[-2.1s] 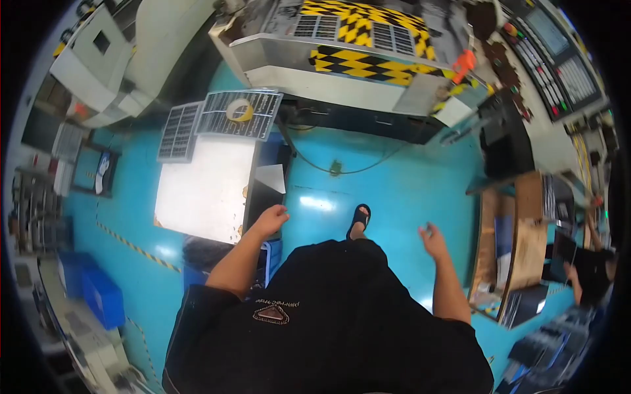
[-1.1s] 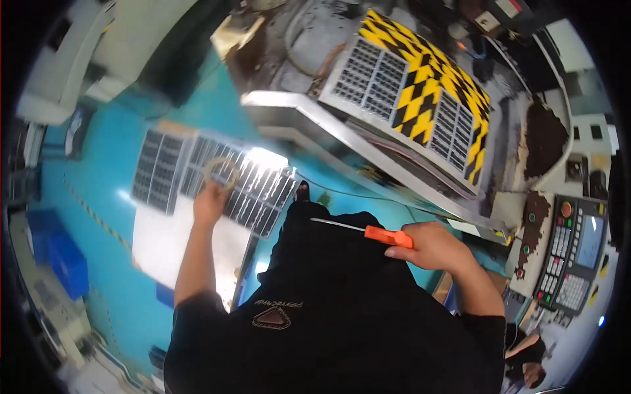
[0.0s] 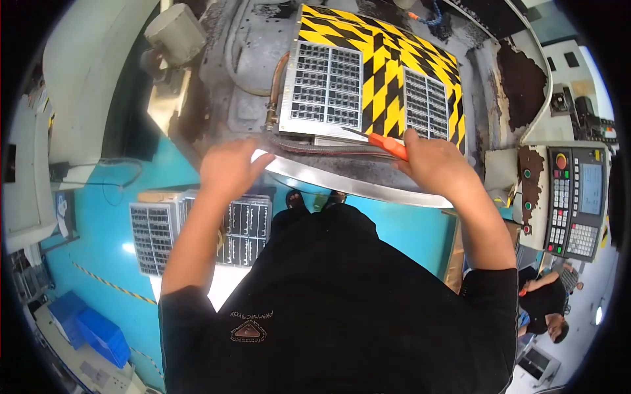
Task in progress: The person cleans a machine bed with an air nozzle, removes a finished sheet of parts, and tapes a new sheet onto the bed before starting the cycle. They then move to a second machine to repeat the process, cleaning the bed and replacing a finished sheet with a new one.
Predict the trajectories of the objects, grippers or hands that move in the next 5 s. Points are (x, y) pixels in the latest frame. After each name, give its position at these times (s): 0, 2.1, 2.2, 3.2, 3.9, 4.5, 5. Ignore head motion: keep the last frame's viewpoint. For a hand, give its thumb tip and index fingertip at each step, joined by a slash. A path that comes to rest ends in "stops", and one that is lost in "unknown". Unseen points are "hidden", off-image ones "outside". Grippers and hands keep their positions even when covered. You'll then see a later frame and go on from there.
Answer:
orange air blow gun: (391, 147) (357, 158) (370, 160) (472, 157) (427, 116) (453, 107) (482, 194)
left hand: (264, 156)/(251, 147) (272, 138)/(249, 144) (271, 138)/(247, 144) (266, 132)/(245, 138) (264, 132)/(242, 140) (258, 133)/(238, 140) (253, 128)/(236, 135)
right hand: (399, 163)/(414, 148) (368, 166)/(384, 148) (381, 179)/(393, 157) (470, 168)/(478, 166) (438, 122)/(445, 124) (443, 112)/(449, 118) (496, 194)/(502, 188)

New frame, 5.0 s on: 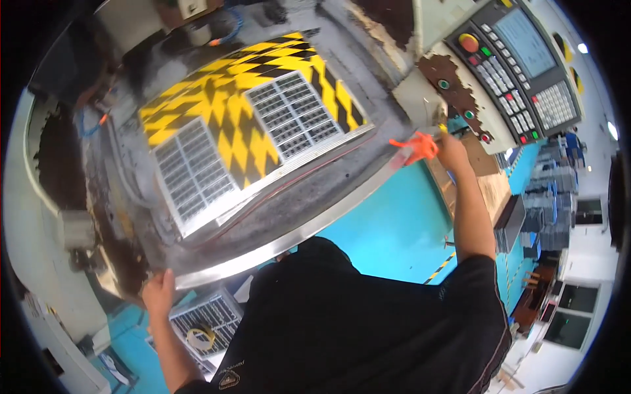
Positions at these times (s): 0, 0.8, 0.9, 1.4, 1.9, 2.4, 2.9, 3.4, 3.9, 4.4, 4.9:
orange air blow gun: (421, 148) (423, 145) (423, 145) (423, 145) (423, 145) (423, 145) (423, 145) (423, 145) (422, 148) (420, 151) outside
machined sheet of black parts: (293, 114) (293, 114) (293, 114) (294, 111) (292, 106) (194, 170) (193, 167) (172, 207) outside outside (262, 388)
left hand: (170, 270)/(167, 277) (180, 208)/(182, 215) (183, 209)/(183, 215) (183, 208)/(182, 214) (186, 207)/(184, 211) (173, 206)/(179, 211) (182, 209)/(182, 212) (162, 233)/(146, 222) outside outside (246, 369)/(233, 370)
right hand: (432, 143)/(436, 130) (325, 98)/(334, 91) (320, 115)/(333, 115) (328, 120)/(340, 120) (330, 106)/(331, 103) (226, 175)/(232, 175) (219, 174)/(227, 174) (220, 169)/(223, 175) (262, 255)/(256, 258) (403, 128)/(401, 122) (455, 310)/(433, 279)

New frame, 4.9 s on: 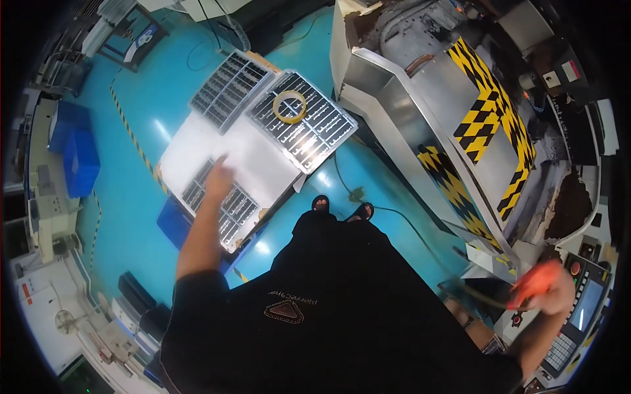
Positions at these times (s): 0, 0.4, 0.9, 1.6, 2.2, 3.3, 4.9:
orange air blow gun: (533, 284) (486, 218) (432, 240) (499, 95) (497, 155) (518, 213) (520, 263)
roll of clear yellowish tape: (290, 105) (285, 93) (296, 114) stops
left hand: (232, 171)/(225, 156) (282, 109)/(277, 103) (286, 147)/(274, 128) (299, 173)/(273, 143) unknown
right hand: (537, 296)/(526, 280) (468, 249)/(481, 243) (409, 253)/(410, 260) (474, 106)/(478, 115) (472, 190)/(479, 189) (501, 230)/(505, 234) (434, 227)/(436, 226)

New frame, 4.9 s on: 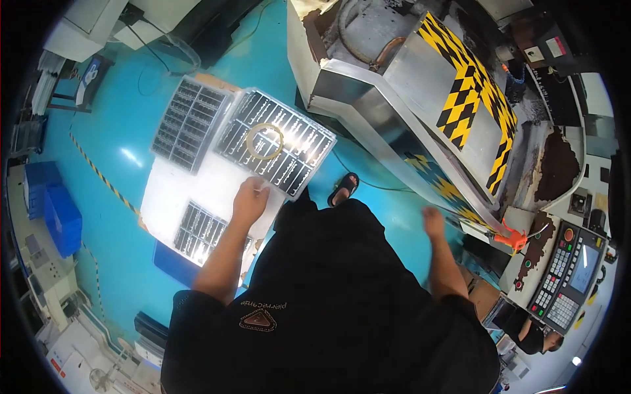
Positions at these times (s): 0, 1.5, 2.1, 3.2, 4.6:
roll of clear yellowish tape: (264, 141) (296, 114) (392, 77) (424, 67) (424, 67)
black sheet with white printed patterns: (276, 143) (356, 119) (399, 97) (421, 81) (418, 83)
black sheet with white printed patterns: hidden hidden (469, 143) (484, 138) (484, 138)
left hand: (266, 189)/(260, 183) (277, 152)/(280, 128) (377, 95)/(374, 82) (383, 73)/(396, 66) unknown
right hand: (424, 212)/(426, 209) (419, 134)/(405, 118) (489, 161)/(487, 157) (431, 117)/(432, 116) (433, 117)/(434, 117)

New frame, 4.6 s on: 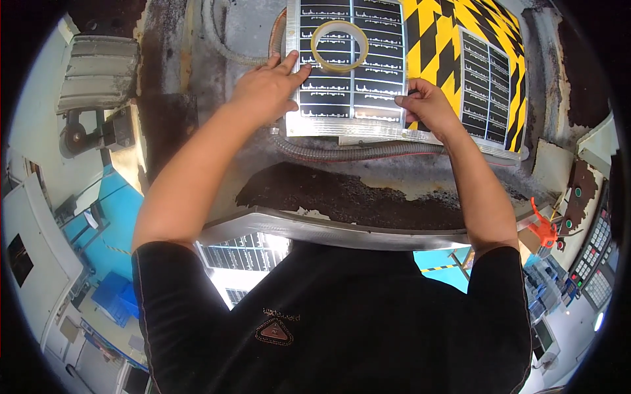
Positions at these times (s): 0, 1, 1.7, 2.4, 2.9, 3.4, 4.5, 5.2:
right hand: (397, 99)/(399, 94) (396, 100)/(400, 96) (396, 101)/(400, 99) (398, 95)/(404, 91) (391, 104)/(406, 68) stops

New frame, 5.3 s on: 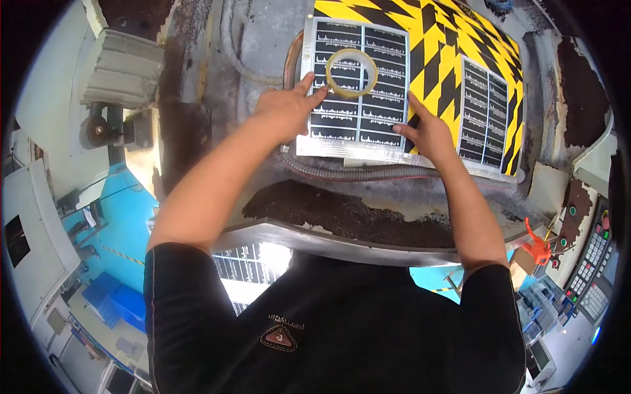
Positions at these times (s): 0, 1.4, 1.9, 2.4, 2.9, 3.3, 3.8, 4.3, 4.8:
black sheet with white printed patterns: (360, 84) (384, 86) stops
black sheet with white printed patterns: (485, 113) (485, 113) (478, 116) stops
left hand: (299, 126)/(322, 90) (430, 89)/(419, 65) (437, 140)/(452, 116) (435, 145)/(449, 116) unknown
right hand: (398, 130)/(411, 96) (571, 166)/(562, 156) (509, 134)/(503, 129) (500, 134)/(497, 129) (495, 133)/(497, 135) stops

